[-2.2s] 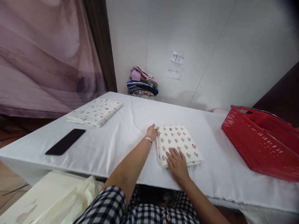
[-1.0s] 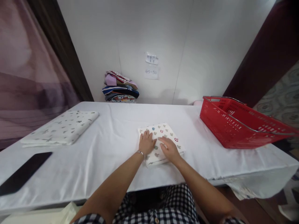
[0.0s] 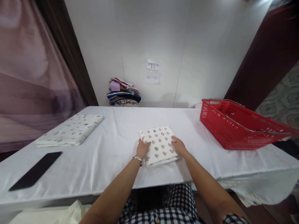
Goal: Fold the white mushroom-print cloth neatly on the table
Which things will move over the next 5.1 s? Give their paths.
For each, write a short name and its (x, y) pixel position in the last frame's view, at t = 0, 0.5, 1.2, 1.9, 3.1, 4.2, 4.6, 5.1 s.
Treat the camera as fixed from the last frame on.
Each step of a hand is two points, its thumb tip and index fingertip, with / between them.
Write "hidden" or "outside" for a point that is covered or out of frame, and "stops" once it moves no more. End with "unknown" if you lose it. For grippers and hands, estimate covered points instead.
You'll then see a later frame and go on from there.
white mushroom-print cloth: (159, 145) (144, 145) (144, 143) (144, 138) stops
left hand: (149, 141)/(141, 138) (141, 141)/(138, 135) (141, 144)/(139, 138) (135, 153)/(138, 146) (130, 135)/(127, 139) (131, 130)/(128, 129) (138, 131)/(136, 128) (131, 139)/(132, 137)
right hand: (172, 141)/(172, 136) (160, 144)/(162, 135) (149, 136)/(152, 130) (158, 135)/(160, 133) (158, 135)/(160, 131) stops

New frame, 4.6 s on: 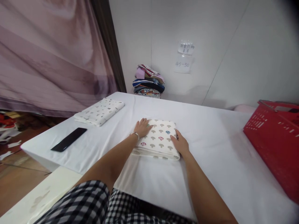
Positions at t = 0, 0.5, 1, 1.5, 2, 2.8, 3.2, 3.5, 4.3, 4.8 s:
left hand: (151, 126)/(150, 121) (141, 134)/(143, 131) (142, 150)/(144, 144) (143, 149)/(146, 147) (145, 151)/(147, 148) (145, 152)/(147, 148) (145, 153)/(147, 147) (144, 151)/(147, 147) (145, 156)/(148, 156) (146, 154)/(147, 155)
right hand: (172, 136)/(175, 130) (172, 136)/(176, 130) (159, 150)/(156, 147) (159, 150)/(158, 152) (157, 154)/(157, 153) (159, 154)/(156, 153) (158, 155)/(156, 152) (160, 153)/(157, 151) stops

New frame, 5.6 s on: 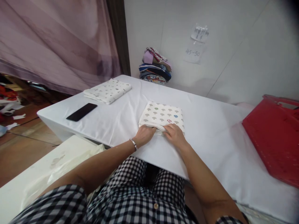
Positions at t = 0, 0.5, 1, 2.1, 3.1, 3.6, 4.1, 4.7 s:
white mushroom-print cloth: (162, 118) (162, 117) (161, 118) (160, 118) (157, 120) (157, 119) (157, 120) (155, 122)
left hand: (153, 131)/(153, 132) (154, 132)/(155, 132) (154, 132)/(154, 133) (151, 132)/(154, 129) (149, 130)/(147, 128) (148, 129)/(149, 130) (151, 127)/(151, 128) (148, 130)/(148, 130)
right hand: (164, 132)/(163, 128) (165, 130)/(163, 128) (164, 130)/(161, 126) (166, 133)/(165, 128) (155, 129)/(152, 125) (156, 128)/(153, 122) (155, 128)/(153, 124) (151, 131)/(149, 127)

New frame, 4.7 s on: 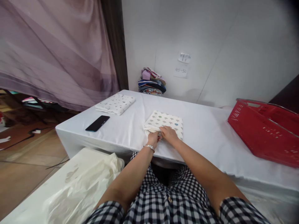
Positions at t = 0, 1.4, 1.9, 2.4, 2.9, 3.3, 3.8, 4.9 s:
white mushroom-print cloth: (164, 124) (164, 127) (172, 132) (171, 133) (171, 133) (170, 132) (170, 133) (172, 134)
right hand: (162, 132)/(160, 130) (178, 125)/(183, 122) (184, 134)/(194, 129) (180, 123)/(182, 119) (178, 123)/(180, 122) (178, 123)/(180, 123) (178, 123)/(180, 123) (159, 124)/(158, 120)

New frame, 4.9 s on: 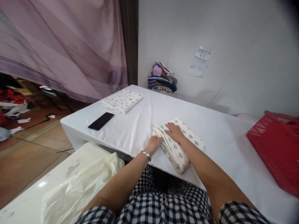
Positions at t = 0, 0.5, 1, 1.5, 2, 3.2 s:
white mushroom-print cloth: (179, 143) (179, 142) (175, 140) (174, 138) stops
right hand: (166, 129)/(165, 124) (161, 129)/(160, 125) (183, 131)/(184, 124) (188, 135)/(189, 132) (187, 136)/(189, 133) (190, 139)/(193, 143)

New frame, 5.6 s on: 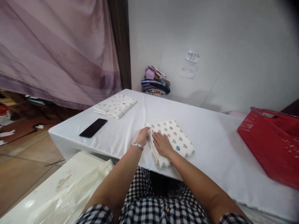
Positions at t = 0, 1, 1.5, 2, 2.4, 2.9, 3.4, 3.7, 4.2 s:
white mushroom-print cloth: (170, 142) (165, 142) (169, 141) (177, 133) (176, 135) stops
left hand: (151, 129)/(150, 129) (151, 132)/(145, 125) (156, 135)/(147, 125) (162, 134)/(163, 128) (161, 135)/(162, 129) (165, 139)/(163, 135) (168, 134)/(166, 127) (167, 134)/(166, 127) (158, 126)/(159, 128)
right hand: (154, 141)/(151, 135) (175, 135)/(175, 130) (188, 138)/(190, 131) (167, 142)/(166, 134) (187, 158)/(187, 148) (193, 139)/(193, 132) (174, 129)/(176, 124) (173, 127)/(175, 122) (169, 128)/(170, 125)

